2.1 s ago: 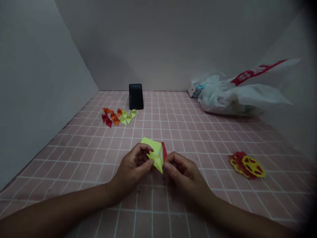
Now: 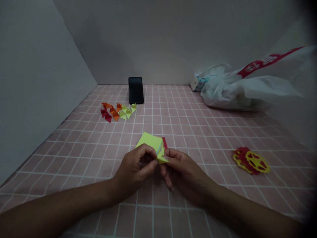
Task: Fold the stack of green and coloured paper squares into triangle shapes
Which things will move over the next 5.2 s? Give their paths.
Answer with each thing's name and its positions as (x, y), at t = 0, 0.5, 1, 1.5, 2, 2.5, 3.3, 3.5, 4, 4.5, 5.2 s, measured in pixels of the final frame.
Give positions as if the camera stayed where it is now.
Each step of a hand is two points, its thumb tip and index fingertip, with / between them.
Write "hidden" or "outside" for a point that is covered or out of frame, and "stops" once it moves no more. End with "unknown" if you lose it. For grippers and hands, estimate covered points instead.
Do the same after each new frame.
yellow-green folded paper piece: (161, 158) (160, 157) (159, 162) (160, 162) (160, 161) (160, 163) (160, 164) (162, 162) (160, 162) (159, 162) (160, 165)
left hand: (155, 162)/(155, 160) (157, 162)/(156, 160) (160, 161)/(155, 159) (159, 164)/(156, 160) (158, 158)/(157, 159) (160, 161)/(157, 156) (161, 158)/(155, 162) (160, 158)/(158, 160) (160, 158)/(155, 163) (161, 158)/(155, 162) (161, 159)/(159, 167)
right hand: (162, 155)/(163, 162) (164, 156)/(165, 158) (160, 163)/(165, 162) (163, 166)/(165, 165) (164, 166)/(164, 166) (160, 160)/(165, 165) (160, 159)/(165, 165) (162, 157)/(168, 162) (161, 158)/(166, 163) (158, 162)/(162, 165) (161, 159)/(165, 166)

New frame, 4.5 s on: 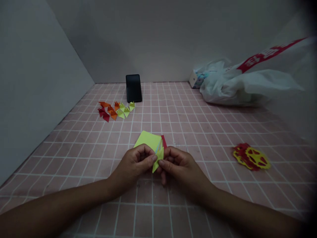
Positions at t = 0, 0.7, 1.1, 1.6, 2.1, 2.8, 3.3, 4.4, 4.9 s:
yellow-green folded paper piece: (158, 161) (159, 164) (161, 158) (160, 162) (160, 161) (161, 166) (161, 166) (159, 161) (158, 159)
right hand: (157, 161)/(161, 163) (160, 157)/(163, 164) (163, 153)/(165, 162) (160, 157)/(163, 164) (160, 155)/(163, 164) (158, 157)/(162, 167) (159, 159)/(163, 170) (160, 157)/(165, 164) (160, 154)/(165, 164)

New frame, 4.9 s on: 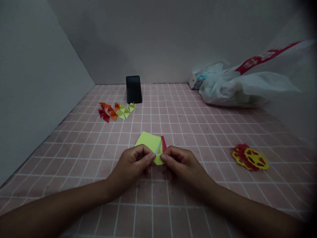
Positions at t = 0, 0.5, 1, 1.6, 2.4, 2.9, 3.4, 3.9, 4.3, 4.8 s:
left hand: (156, 154)/(152, 162) (157, 155)/(152, 163) (159, 157)/(154, 166) (158, 157)/(152, 165) (157, 155)/(154, 162) (159, 157)/(151, 162) (158, 157)/(150, 157) (157, 158)/(153, 160) (160, 164)/(160, 159) (155, 159)/(158, 156)
right hand: (160, 155)/(165, 165) (161, 153)/(167, 163) (160, 154)/(167, 166) (159, 159)/(166, 167) (160, 157)/(163, 164) (161, 160)/(166, 167) (160, 158)/(162, 166) (163, 162)/(162, 168) (162, 163)/(161, 166) (160, 158)/(163, 160)

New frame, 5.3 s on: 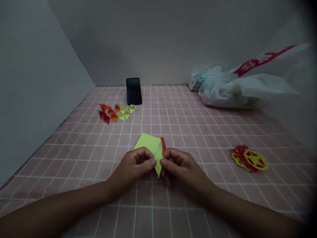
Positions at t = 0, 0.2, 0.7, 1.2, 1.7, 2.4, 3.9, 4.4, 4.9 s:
yellow-green folded paper piece: (158, 163) (158, 164) (160, 170) (161, 157) (159, 157) (159, 155) (158, 159) (159, 162) (160, 160)
left hand: (157, 160)/(152, 163) (158, 161)/(151, 163) (161, 168)/(155, 170) (157, 161)/(155, 160) (154, 158)/(152, 159) (151, 155)/(152, 155) (154, 157)/(154, 160) (155, 161)/(156, 165) (154, 154)/(151, 165)
right hand: (159, 160)/(164, 166) (158, 161)/(163, 165) (159, 162)/(164, 165) (164, 152)/(168, 155) (160, 159)/(163, 163) (162, 156)/(165, 160) (160, 160)/(159, 164) (162, 161)/(160, 168) (163, 156)/(167, 163)

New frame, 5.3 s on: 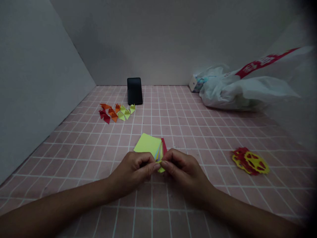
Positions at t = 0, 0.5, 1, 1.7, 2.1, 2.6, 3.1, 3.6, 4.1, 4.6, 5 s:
yellow-green folded paper piece: (160, 167) (162, 170) (160, 166) (158, 165) (158, 163) (158, 158) (159, 160) (159, 166) stops
left hand: (159, 164)/(152, 176) (158, 166)/(154, 178) (156, 159)/(150, 172) (155, 157)/(150, 166) (154, 154)/(155, 156) (154, 155)/(151, 160) (158, 161)/(152, 168) (161, 166)/(158, 174) (163, 168)/(157, 177) (159, 163)/(153, 173) (159, 163)/(152, 172)

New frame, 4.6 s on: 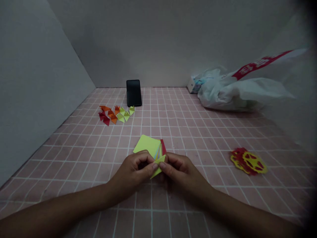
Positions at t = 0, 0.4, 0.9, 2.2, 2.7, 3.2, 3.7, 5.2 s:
yellow-green folded paper piece: (158, 167) (158, 168) (159, 170) (158, 165) (158, 175) (158, 171) (156, 165) (157, 159)
left hand: (159, 164)/(153, 174) (159, 165)/(151, 173) (162, 177)/(151, 181) (161, 167)/(153, 170) (157, 162)/(151, 172) (160, 165)/(153, 171) (156, 159)/(148, 168) (156, 159)/(154, 169)

